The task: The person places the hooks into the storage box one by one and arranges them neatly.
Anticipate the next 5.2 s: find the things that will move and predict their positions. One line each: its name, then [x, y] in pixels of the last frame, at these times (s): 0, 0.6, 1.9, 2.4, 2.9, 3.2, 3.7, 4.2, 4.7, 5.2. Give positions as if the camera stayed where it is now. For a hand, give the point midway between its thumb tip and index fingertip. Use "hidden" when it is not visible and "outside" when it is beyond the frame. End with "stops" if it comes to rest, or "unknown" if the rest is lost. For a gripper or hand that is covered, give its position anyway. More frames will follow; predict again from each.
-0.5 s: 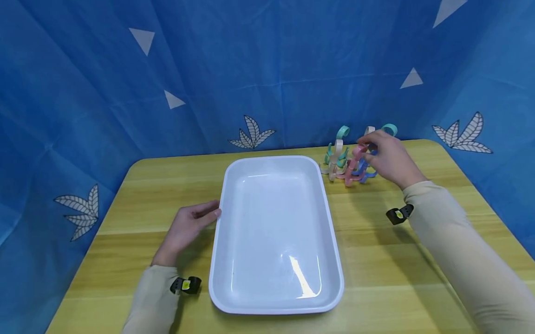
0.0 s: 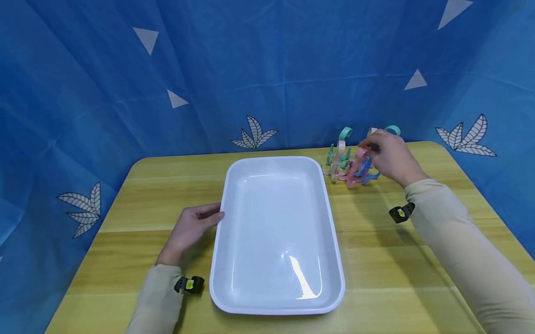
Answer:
pink plastic hook: [355, 169] [356, 167] [302, 165] [272, 173] [261, 177] stops
right hand: [364, 150] [366, 146] [299, 139] [268, 152] [256, 159] [253, 161] [256, 160] [286, 150] [359, 136] [384, 138]

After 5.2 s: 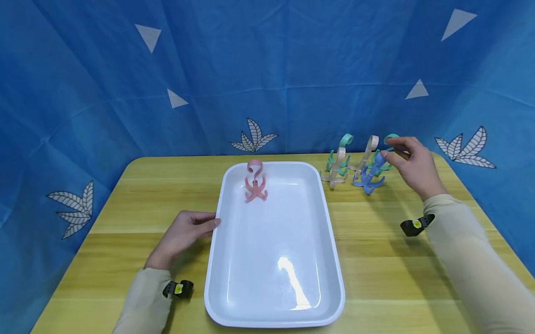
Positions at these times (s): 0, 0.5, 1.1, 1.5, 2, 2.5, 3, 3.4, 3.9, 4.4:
blue plastic hook: [372, 174] [372, 172] [376, 170] [375, 169] [357, 166] [320, 167] [300, 169] [296, 175] [292, 179] [293, 180]
right hand: [385, 146] [384, 151] [389, 149] [388, 148] [368, 146] [327, 151] [302, 153] [296, 159] [292, 164] [293, 164]

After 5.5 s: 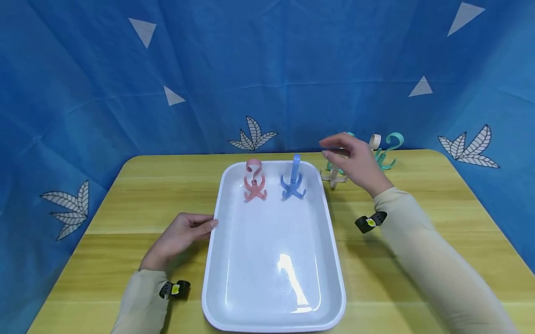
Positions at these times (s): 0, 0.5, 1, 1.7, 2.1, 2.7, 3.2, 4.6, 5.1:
beige plastic hook: [334, 173] [334, 173] [338, 168] [337, 168] [338, 169] [347, 170] [348, 170] [294, 195] [273, 202]
right hand: [323, 149] [343, 144] [345, 150] [342, 152] [343, 153] [353, 151] [353, 152] [293, 180] [270, 187]

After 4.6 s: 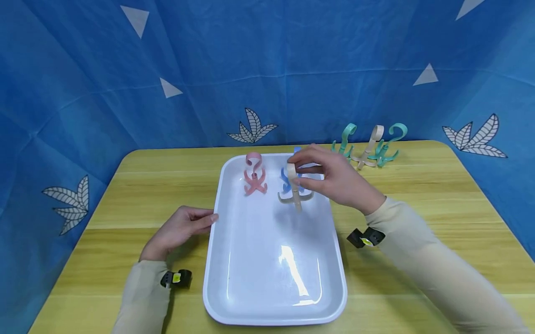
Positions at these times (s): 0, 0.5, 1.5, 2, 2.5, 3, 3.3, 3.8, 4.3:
beige plastic hook: [294, 188] [272, 195] [255, 204] stops
right hand: [292, 173] [269, 180] [252, 188] [260, 183] [283, 174] [326, 153] [363, 127] [395, 116] [405, 115]

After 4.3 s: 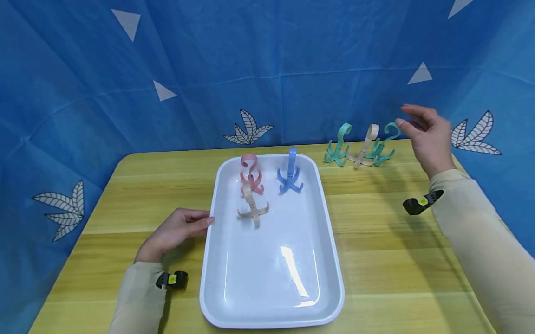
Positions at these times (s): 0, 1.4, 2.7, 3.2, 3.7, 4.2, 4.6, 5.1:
green plastic hook: [383, 147] [385, 145] [412, 145] [402, 160] [389, 173] [377, 179] [368, 183] [348, 182]
right hand: [400, 114] [394, 123] [422, 117] [412, 135] [402, 149] [386, 156] [374, 159] [354, 162]

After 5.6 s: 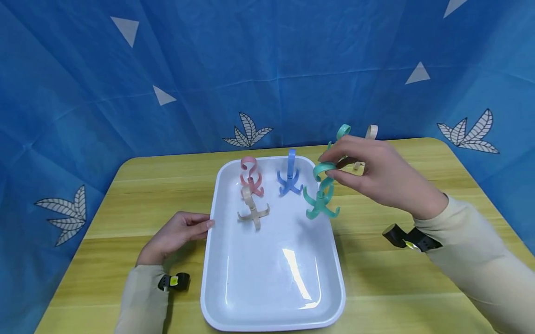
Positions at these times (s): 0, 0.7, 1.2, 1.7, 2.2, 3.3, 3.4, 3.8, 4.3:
green plastic hook: [322, 194] [298, 200] [295, 203] stops
right hand: [326, 171] [299, 181] [292, 184] [292, 187] [298, 181] [351, 146] [357, 143] [376, 131] [376, 125]

